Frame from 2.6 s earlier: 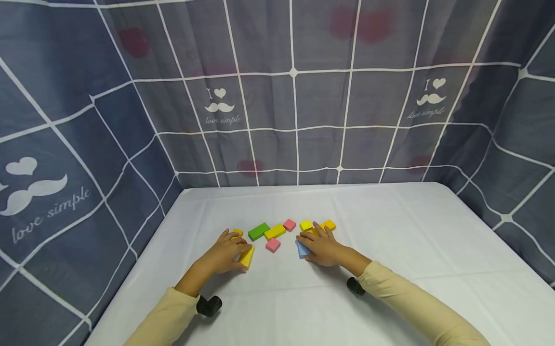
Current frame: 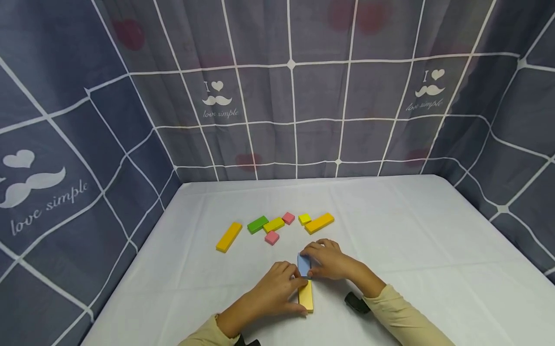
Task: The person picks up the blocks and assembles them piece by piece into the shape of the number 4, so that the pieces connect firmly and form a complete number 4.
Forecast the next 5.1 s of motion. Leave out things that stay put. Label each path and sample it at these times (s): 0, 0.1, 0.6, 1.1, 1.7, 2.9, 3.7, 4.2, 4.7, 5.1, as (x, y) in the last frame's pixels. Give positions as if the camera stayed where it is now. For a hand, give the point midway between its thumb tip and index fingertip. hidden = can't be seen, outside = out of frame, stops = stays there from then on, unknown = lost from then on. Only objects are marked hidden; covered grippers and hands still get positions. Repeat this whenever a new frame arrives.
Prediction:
small yellow square block: (304, 219) (304, 219) (304, 219) (304, 219) (304, 219) (304, 219) (299, 220) (295, 239) (294, 248) (293, 253)
right hand: (303, 268) (302, 269) (302, 270) (298, 274) (298, 275) (297, 249) (299, 235) (297, 253) (296, 261) (298, 265)

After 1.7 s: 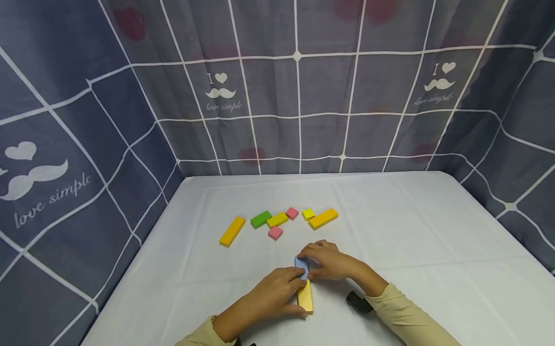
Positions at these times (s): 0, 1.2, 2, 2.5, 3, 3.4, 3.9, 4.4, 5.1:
small yellow square block: (308, 214) (308, 214) (303, 216) (299, 235) (298, 245) stops
right hand: (302, 271) (301, 246) (302, 231) (300, 249) (300, 257) stops

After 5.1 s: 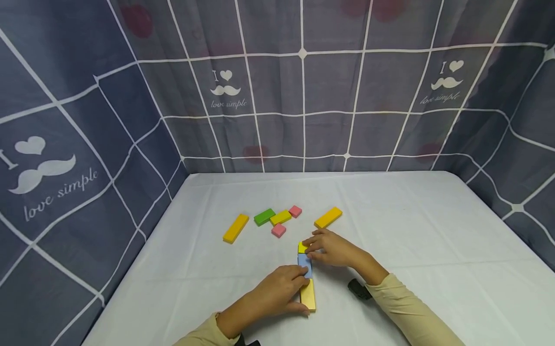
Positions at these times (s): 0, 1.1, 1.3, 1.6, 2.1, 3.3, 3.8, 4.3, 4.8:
left hand: (308, 302) (308, 296) (308, 289) (305, 282) stops
right hand: (305, 258) (305, 259) (305, 259) (305, 259) (305, 261) (315, 234) (309, 219) (286, 216) (279, 221)

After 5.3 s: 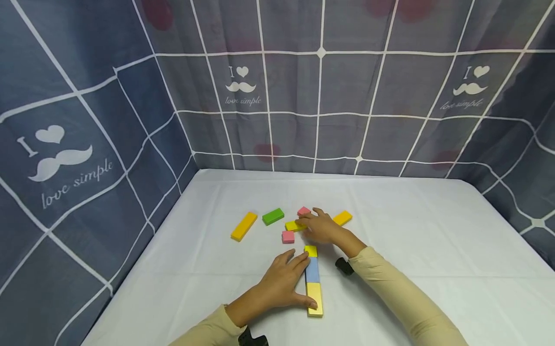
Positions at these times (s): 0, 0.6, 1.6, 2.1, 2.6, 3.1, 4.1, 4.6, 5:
medium bright yellow block: (296, 226) (314, 236) (330, 248) stops
right hand: (297, 230) (317, 240) (332, 254) stops

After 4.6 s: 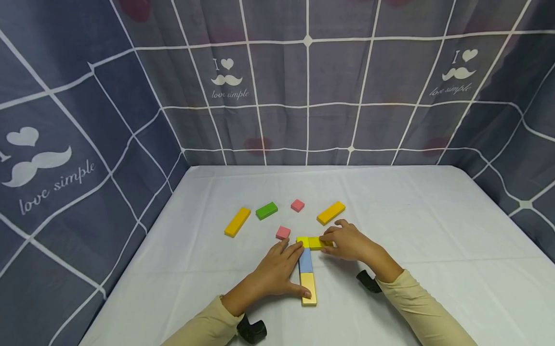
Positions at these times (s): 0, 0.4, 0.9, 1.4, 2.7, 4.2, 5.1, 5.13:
long golden yellow block: (330, 212) (330, 212) (330, 212) (330, 212) (327, 213) (305, 222) stops
right hand: (321, 249) (321, 248) (322, 248) (322, 248) (321, 223) (306, 236) stops

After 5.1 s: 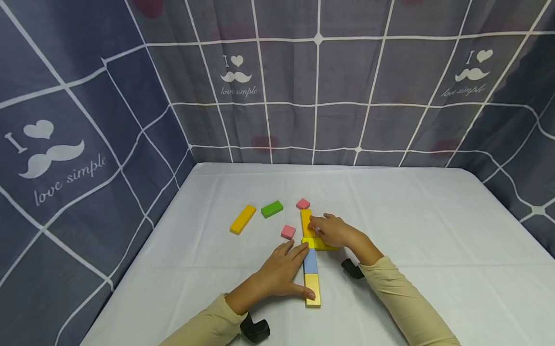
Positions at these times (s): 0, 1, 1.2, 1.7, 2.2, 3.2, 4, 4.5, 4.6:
right hand: (311, 233) (309, 238) (308, 240) (306, 256) stops

